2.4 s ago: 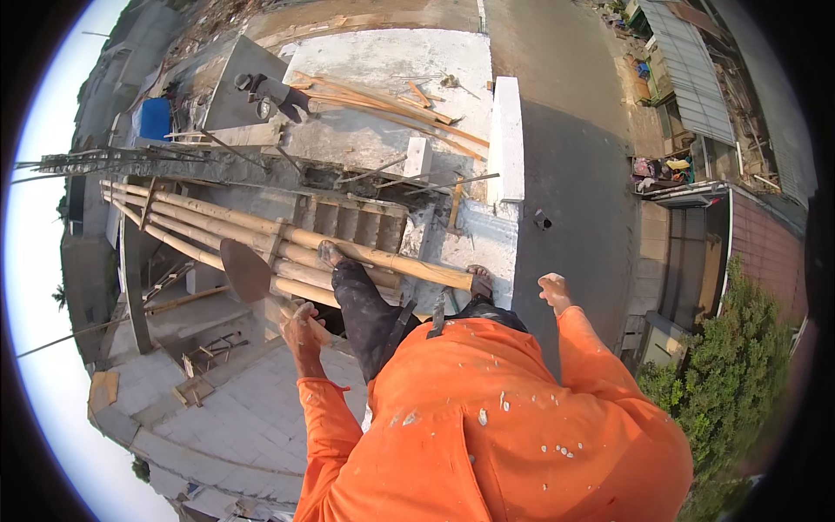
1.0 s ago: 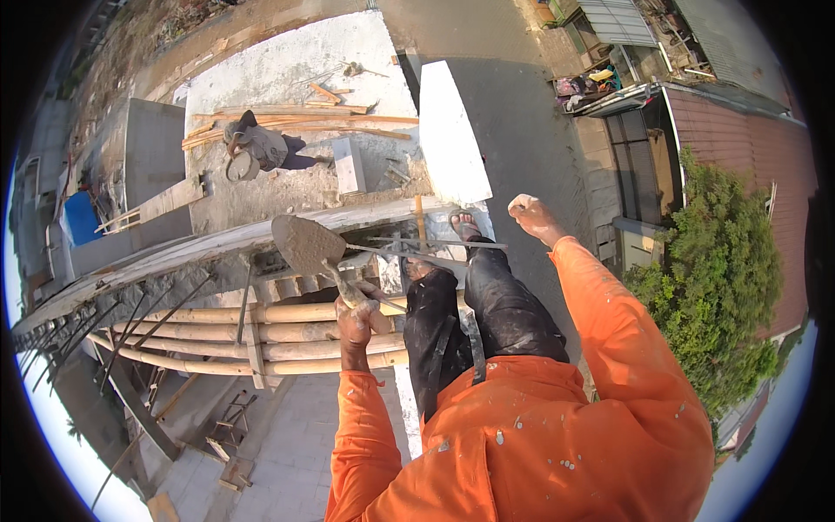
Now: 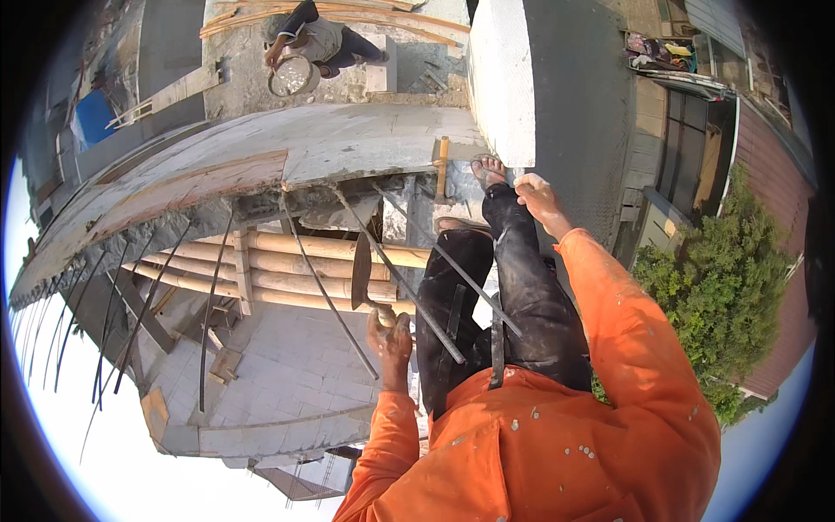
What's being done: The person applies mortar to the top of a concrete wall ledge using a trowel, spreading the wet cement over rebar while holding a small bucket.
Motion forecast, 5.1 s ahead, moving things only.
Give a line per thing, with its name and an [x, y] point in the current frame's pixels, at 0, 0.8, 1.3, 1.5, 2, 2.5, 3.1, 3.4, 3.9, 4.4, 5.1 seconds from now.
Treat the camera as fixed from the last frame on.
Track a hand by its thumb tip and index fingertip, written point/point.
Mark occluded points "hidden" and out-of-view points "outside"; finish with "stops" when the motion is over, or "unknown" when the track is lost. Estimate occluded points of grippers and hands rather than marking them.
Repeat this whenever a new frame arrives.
trowel with wooden handle: [364, 287] [379, 253] [407, 283] [424, 292] [421, 244] [413, 196] [421, 182] [407, 190] [405, 193] [411, 249] [405, 392]
mortar bucket with yellow handle: [294, 77] [294, 77] [294, 77] [282, 87] [315, 60] [584, 108] [614, 239] [564, 203] [564, 181] [573, 209] [460, 198]
left hand: [398, 312]/[380, 306] [424, 285]/[408, 261] [440, 275]/[407, 253] [449, 274]/[424, 253] [428, 255]/[416, 242] [433, 243]/[419, 233] [423, 238]/[420, 227] [412, 254]/[406, 230] [406, 254]/[402, 236] [411, 302]/[402, 286] [436, 404]/[433, 405]
right hand: [514, 185]/[512, 187] [352, 91]/[357, 94] [264, 81]/[282, 77] [256, 70]/[258, 80] [227, 75]/[244, 79] [603, 143]/[607, 163] [672, 293]/[670, 307] [606, 273]/[608, 286] [599, 261]/[600, 270] [581, 285]/[583, 289] [412, 327]/[415, 328]

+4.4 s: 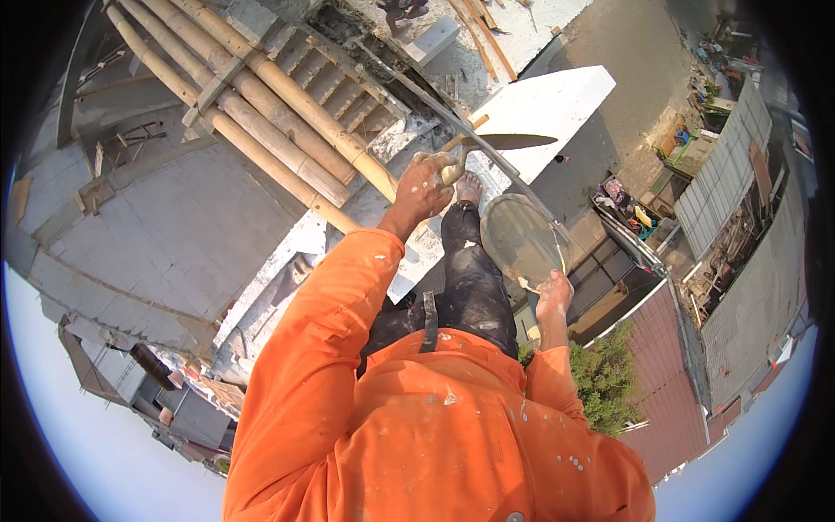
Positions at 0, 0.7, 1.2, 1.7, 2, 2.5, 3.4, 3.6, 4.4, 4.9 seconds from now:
trowel with wooden handle: [491, 145] [283, 310] [337, 340] [309, 327] [324, 341] [321, 331] [358, 352] [357, 353] [342, 329] [326, 336]
mortar bucket with yellow handle: [523, 240] [384, 203] [322, 172] [317, 169] [309, 189] [324, 174] [269, 269] [274, 255] [261, 249] [259, 269]
left hand: [443, 187]/[450, 168] [310, 338]/[306, 339] [358, 368]/[356, 368] [334, 355]/[330, 352] [350, 363]/[347, 361] [345, 357]/[342, 355] [384, 370]/[384, 367] [385, 373]/[385, 370] [365, 349]/[362, 348] [349, 355]/[347, 352]
right hand: [553, 270]/[552, 274] [402, 218]/[405, 221] [320, 213]/[332, 204] [323, 208]/[338, 196] [317, 218]/[325, 207] [340, 199]/[350, 193] [272, 287]/[281, 278] [277, 270]/[283, 263] [264, 273]/[274, 265] [258, 284]/[266, 278]

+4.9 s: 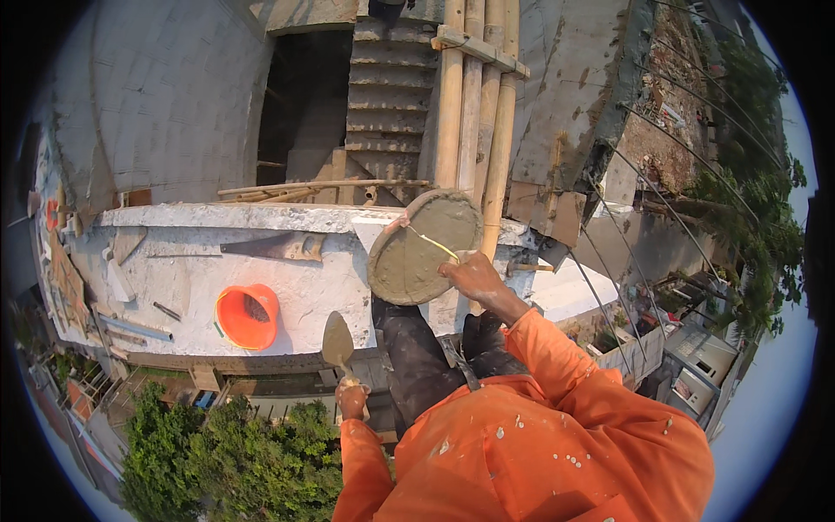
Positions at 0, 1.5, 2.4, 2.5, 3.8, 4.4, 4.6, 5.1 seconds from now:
trowel with wooden handle: [339, 348] [458, 228] [446, 243] [440, 242] [445, 255] [442, 273] [443, 275] [509, 271]
mortar bucket with yellow handle: [425, 247] [504, 214] stops
left hand: [364, 386]/[359, 381] [445, 256]/[434, 249] [440, 261]/[430, 268] [442, 260]/[437, 265] [446, 274]/[437, 269] [441, 301]/[433, 296] [440, 306]/[428, 298] [504, 297]/[496, 293]
right hand: [445, 270]/[447, 269] [526, 222]/[523, 219] [531, 282]/[526, 281] [533, 245]/[520, 245] [524, 227]/[502, 227] [524, 229]/[505, 230] [524, 242]/[506, 244] [515, 333]/[510, 331]

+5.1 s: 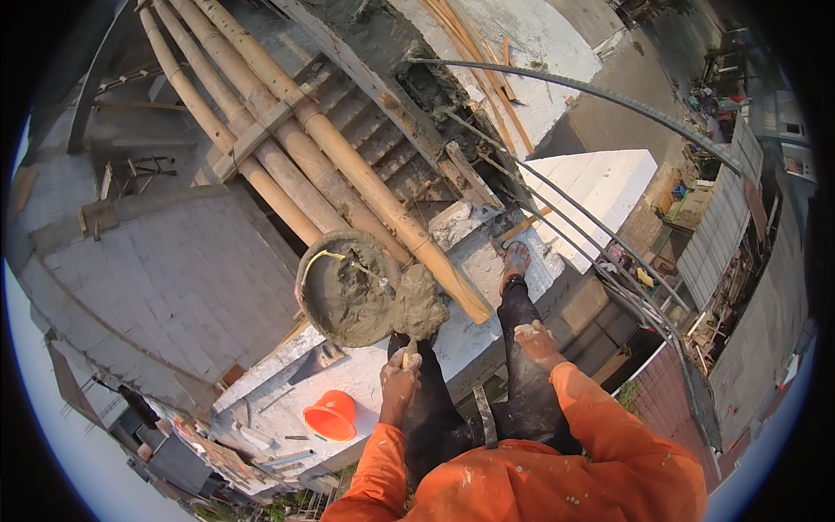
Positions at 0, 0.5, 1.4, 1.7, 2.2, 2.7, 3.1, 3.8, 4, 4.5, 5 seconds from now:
trowel with wooden handle: [416, 320] [435, 118] [407, 172] [330, 340] [340, 332] [370, 315] [365, 323] [384, 351] [405, 267] [443, 124] [395, 166]
left hand: [418, 356]/[416, 350] [425, 123]/[448, 134] [409, 230]/[399, 222] [337, 377]/[327, 375] [341, 337]/[338, 343] [370, 321]/[366, 316] [368, 343]/[364, 337] [386, 388]/[388, 385] [402, 310]/[405, 312] [435, 121]/[457, 122] [421, 205]/[411, 196]
right hand: [518, 337]/[518, 333] [535, 334]/[533, 330] [525, 325]/[525, 322] [452, 262]/[447, 266] [407, 248]/[400, 256] [410, 248]/[404, 258] [412, 246]/[403, 254] [419, 254]/[403, 262] [420, 265]/[402, 268] [416, 270]/[404, 275] [412, 268]/[397, 274]

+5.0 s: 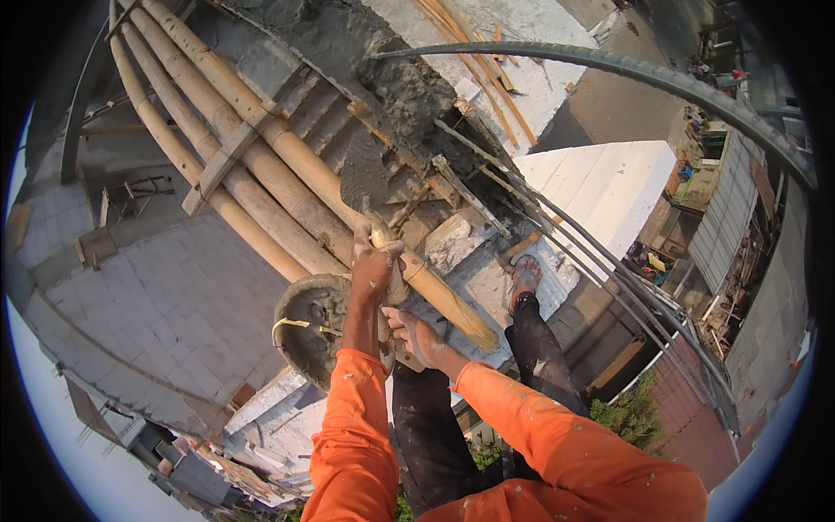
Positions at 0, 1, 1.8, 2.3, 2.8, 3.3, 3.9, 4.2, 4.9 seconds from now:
trowel with wooden handle: [367, 193] [375, 99] [411, 126] [348, 102] [391, 142] [317, 107] [387, 140] [422, 80] [407, 68]
mortar bucket with yellow handle: [324, 331] [309, 331] [353, 337] [349, 335] [347, 337] [340, 334] [335, 335] [318, 329] [324, 333]
left hand: [402, 240]/[390, 228] [378, 166]/[365, 139] [384, 172]/[385, 162] [346, 155]/[340, 152] [376, 183]/[362, 182] [324, 155]/[315, 153] [393, 176]/[391, 185] [427, 91]/[444, 100] [418, 81]/[439, 89]
right hand: [401, 310]/[387, 313] [394, 323]/[384, 317] [394, 322]/[384, 312] [394, 321]/[384, 311] [394, 322]/[385, 313] [394, 324]/[385, 314] [394, 320]/[387, 312] [403, 324]/[394, 323] [408, 332]/[397, 333]

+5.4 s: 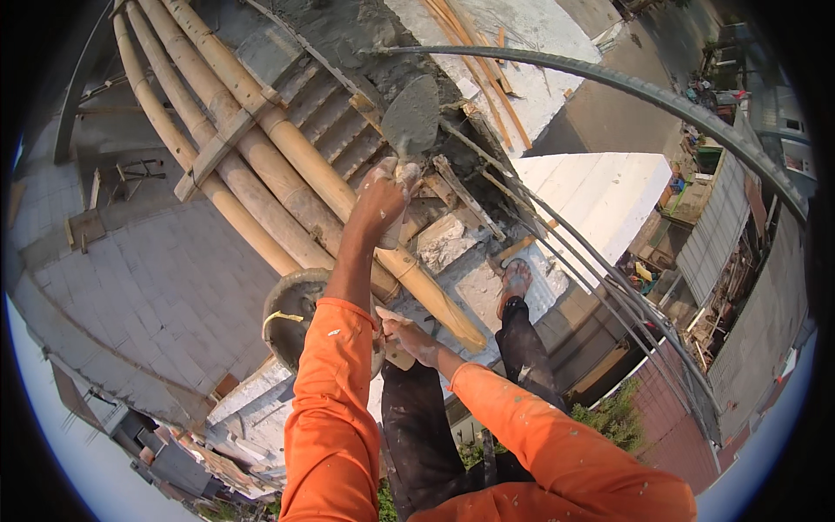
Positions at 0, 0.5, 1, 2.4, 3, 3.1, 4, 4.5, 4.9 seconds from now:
trowel with wooden handle: [410, 129] [356, 114] [399, 182] [284, 317] [312, 373] [319, 371] [351, 360] [337, 346] [320, 367]
mortar bucket with yellow handle: [311, 324] [337, 328] [312, 323] [326, 331] [324, 329] [325, 328] stops
left hand: [410, 164]/[404, 171] [350, 157]/[334, 148] [403, 223]/[389, 209] [292, 381]/[270, 356] [306, 392]/[301, 394] [324, 388]/[320, 391] [360, 376]/[354, 362] [342, 383]/[338, 373] [327, 410]/[322, 402]
right hand: [386, 319]/[378, 320] [384, 320]/[378, 311] [382, 325]/[375, 321] [376, 307]/[371, 293] [372, 298]/[369, 285] [374, 298]/[372, 284] [381, 297]/[379, 282] [387, 290]/[377, 280] [392, 289]/[384, 279]

